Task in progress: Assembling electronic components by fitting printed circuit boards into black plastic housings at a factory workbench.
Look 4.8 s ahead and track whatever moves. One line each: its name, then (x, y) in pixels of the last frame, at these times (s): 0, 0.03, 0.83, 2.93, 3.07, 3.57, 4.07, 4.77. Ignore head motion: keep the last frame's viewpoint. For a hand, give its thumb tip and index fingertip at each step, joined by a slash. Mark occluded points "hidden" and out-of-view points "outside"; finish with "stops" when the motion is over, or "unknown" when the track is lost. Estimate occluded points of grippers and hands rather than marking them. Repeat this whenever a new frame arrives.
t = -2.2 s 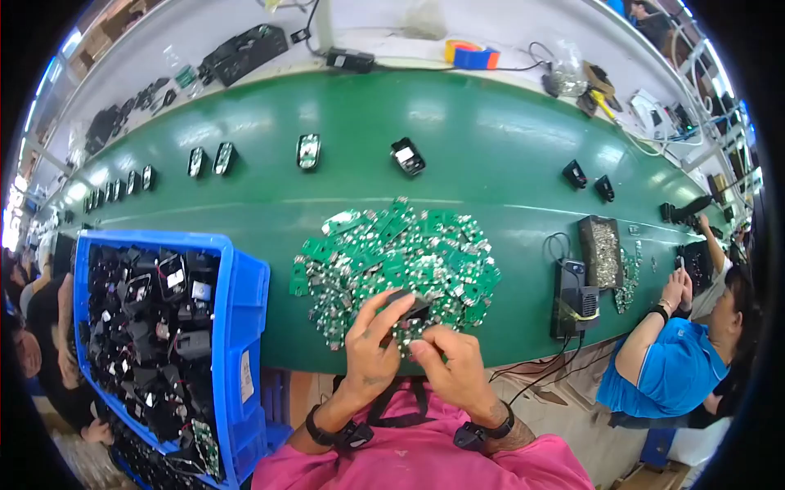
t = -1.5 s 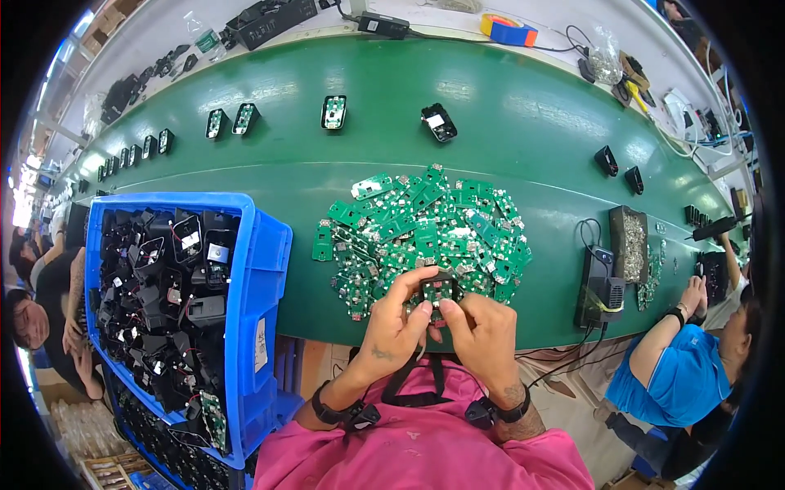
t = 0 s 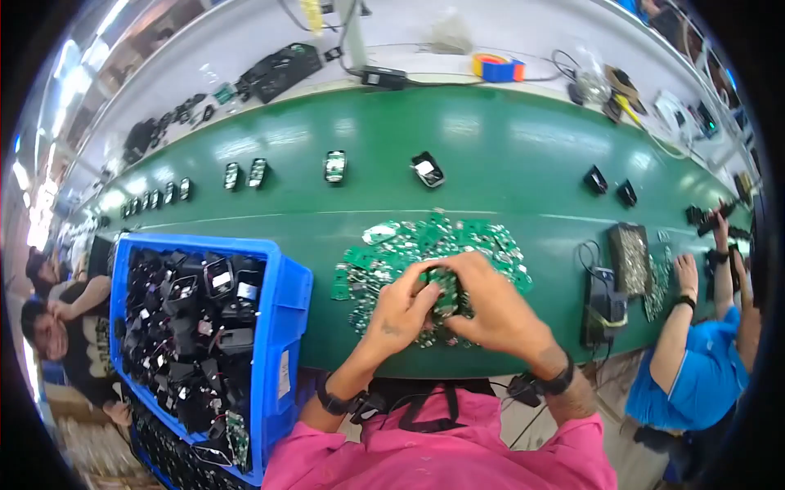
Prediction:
black plastic housing: (442, 292) (441, 278) (440, 170) stops
green circuit board: (444, 293) (443, 279) (440, 169) stops
black plastic housing: (427, 169) (427, 169) (450, 175) (345, 375) (354, 366) (367, 352) (388, 326) (414, 335)
green circuit board: hidden hidden hidden (405, 332) (419, 327) (421, 338) (414, 337) (414, 354)
left hand: (428, 288)/(429, 268) (427, 279)/(425, 259) (444, 196)/(439, 153) (390, 385)/(339, 336) (401, 379)/(355, 328) (400, 368)/(371, 321) (427, 370)/(388, 305) (421, 358)/(407, 315)
right hand: (451, 313)/(448, 262) (453, 297)/(451, 247) (439, 198)/(444, 195) (432, 336)/(395, 329) (454, 323)/(406, 329) (436, 345)/(411, 321) (401, 366)/(430, 319) (424, 345)/(418, 342)

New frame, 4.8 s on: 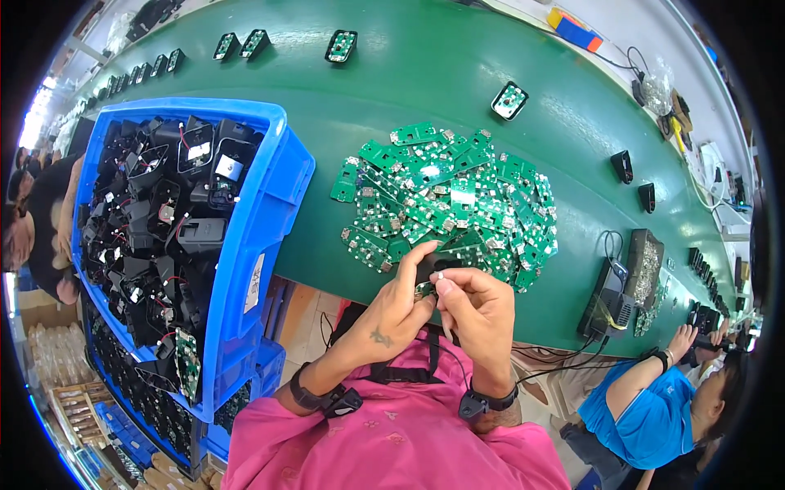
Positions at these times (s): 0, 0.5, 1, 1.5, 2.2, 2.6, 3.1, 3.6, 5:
black plastic housing: (439, 268) (431, 268) (441, 282) (445, 279) (430, 281) (433, 276) (441, 273) (432, 253) (451, 270)
green circuit board: (426, 289) (432, 286) (432, 302) (444, 293) (430, 295) (429, 292) (451, 302) (426, 287) (451, 272)
left hand: (430, 296)/(428, 241) (419, 300)/(418, 238) (426, 316)/(437, 254) (426, 316)/(440, 255) (426, 316)/(426, 256) (433, 306)/(439, 253) (454, 301)/(465, 258) (421, 285)/(437, 243) (436, 278)/(446, 237)
right hand: (443, 283)/(435, 277) (443, 300)/(446, 297) (447, 315)/(449, 312) (444, 314)/(448, 312) (453, 289)/(453, 287) (446, 299)/(444, 302) (464, 285)/(473, 312) (439, 294)/(438, 304) (455, 271)/(460, 240)

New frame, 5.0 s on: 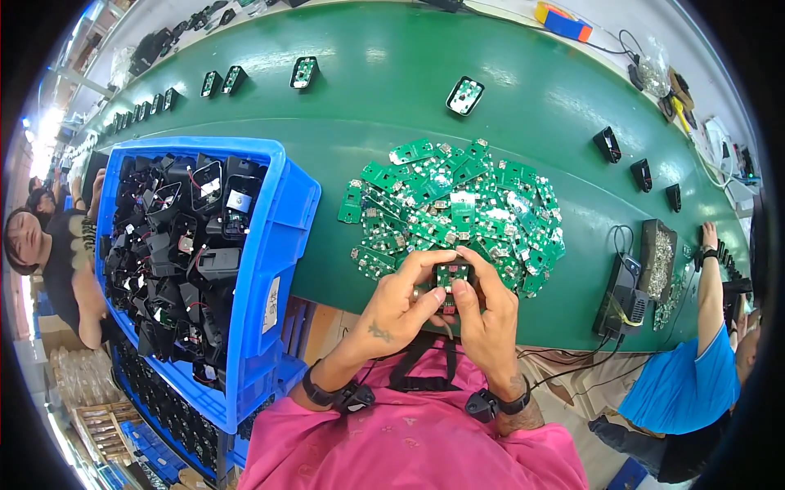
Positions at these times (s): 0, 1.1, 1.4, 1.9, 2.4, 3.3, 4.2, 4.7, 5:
black plastic housing: (453, 282) (382, 64) (336, 69) stops
green circuit board: (451, 284) (384, 62) (335, 68) stops
black plastic housing: (239, 200) (239, 200) (239, 200) (240, 186) (373, 297) (410, 302) (379, 305) (397, 274) (412, 265)
green circuit board: hidden hidden hidden hidden hidden hidden hidden (504, 237) (486, 268)
left hand: (441, 290)/(448, 250) (382, 66)/(360, 65) (282, 213)/(262, 202) (221, 211)/(209, 202) (343, 300)/(349, 287) (389, 301)/(403, 273) (348, 295)/(373, 278) (416, 298)/(398, 253) (442, 278)/(424, 253)
right hand: (459, 283)/(462, 252) (489, 307)/(508, 286) (493, 304)/(505, 291) (498, 300)/(502, 293) (476, 340)/(500, 299) (443, 253)/(454, 235) (426, 222)/(425, 210) (501, 230)/(494, 252) (475, 263)/(472, 284)

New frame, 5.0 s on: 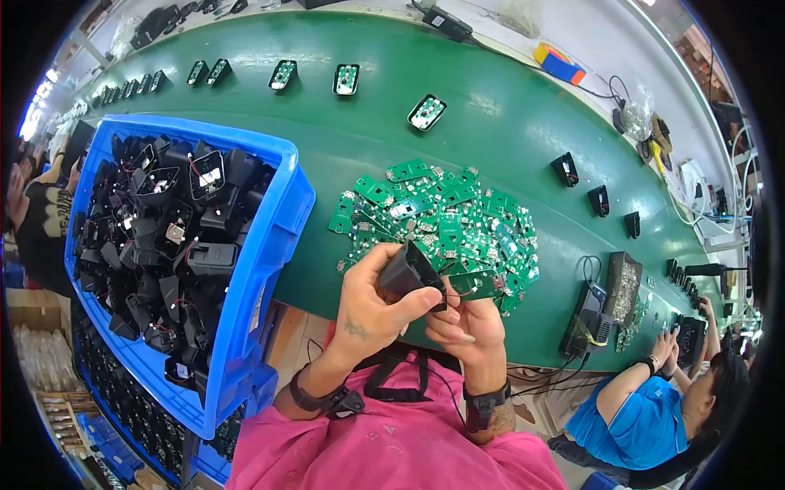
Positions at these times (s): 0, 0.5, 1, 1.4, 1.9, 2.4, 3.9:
black plastic housing: (410, 277) (424, 274) (427, 274) (437, 280) (443, 292) (448, 295) (447, 287)
green circuit board: (471, 285) (451, 290) (430, 288) (433, 298) (442, 308) (449, 307) (443, 302)
left hand: (437, 291)/(418, 267) (432, 291)/(425, 265) (430, 301)/(427, 255) (436, 306)/(437, 259) (436, 323)/(447, 268) (431, 327)/(448, 275) (430, 299)/(439, 252)
right hand: (461, 280)/(457, 300) (467, 272)/(456, 291) (460, 277)/(463, 283) (450, 295)/(441, 292) (455, 322)/(459, 320) (454, 321)/(458, 320) (458, 307)/(459, 318)

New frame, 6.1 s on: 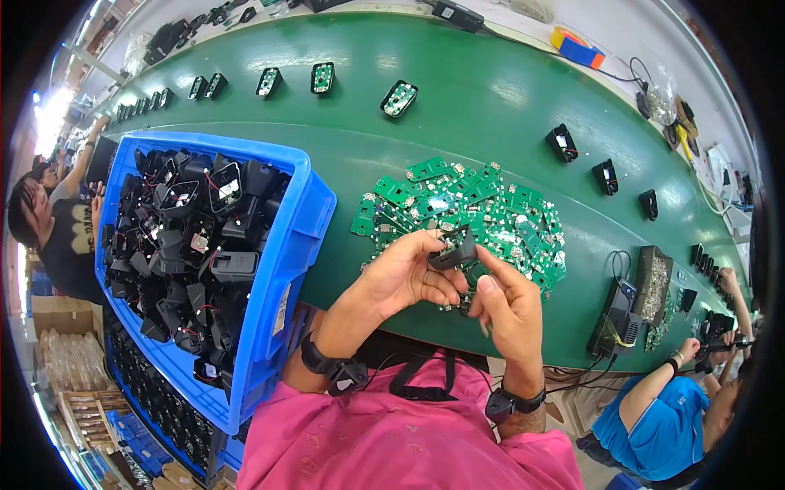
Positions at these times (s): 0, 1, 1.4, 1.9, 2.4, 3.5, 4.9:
black plastic housing: (453, 250) (426, 96) (400, 104) stops
green circuit board: (454, 238) (425, 97) (400, 103) stops
black plastic housing: (562, 143) (562, 143) (550, 162) (529, 191) (433, 351) (443, 298) (453, 310)
green circuit board: hidden hidden hidden hidden hidden (476, 271) (476, 301)
left hand: (436, 243)/(460, 246) (445, 299)/(450, 273) (423, 302)/(428, 276) (480, 325)/(457, 255) (459, 377)/(456, 319) (429, 279)/(460, 285) (453, 318)/(471, 293)
right hand: (481, 282)/(479, 247) (435, 128)/(451, 102) (479, 125)/(497, 97) (527, 223)/(543, 203) (459, 374)/(475, 368) (491, 293)/(500, 283) (497, 307)/(493, 298)

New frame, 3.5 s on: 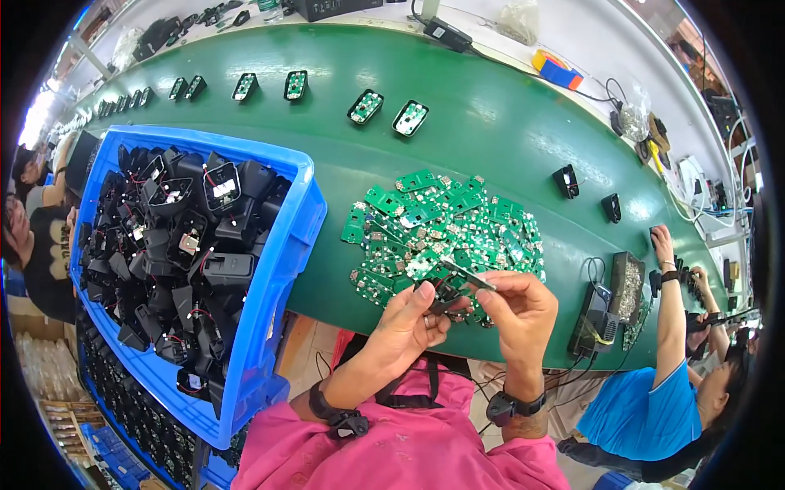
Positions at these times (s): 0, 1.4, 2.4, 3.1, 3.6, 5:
black plastic housing: (444, 298) (449, 310) (446, 300) (460, 297) stops
green circuit board: (467, 274) (466, 304) (447, 303) (448, 307) (460, 308) (465, 307)
left hand: (423, 284)/(449, 290) (443, 322)/(461, 297) (443, 301)/(446, 281) (440, 315)/(450, 275) (446, 318)/(452, 273) (442, 323)/(460, 277)
right hand: (483, 295)/(491, 285) (488, 308)/(483, 301) (467, 321)/(471, 313) (461, 320)/(458, 306) (471, 322)/(472, 320) (462, 320)/(463, 321)

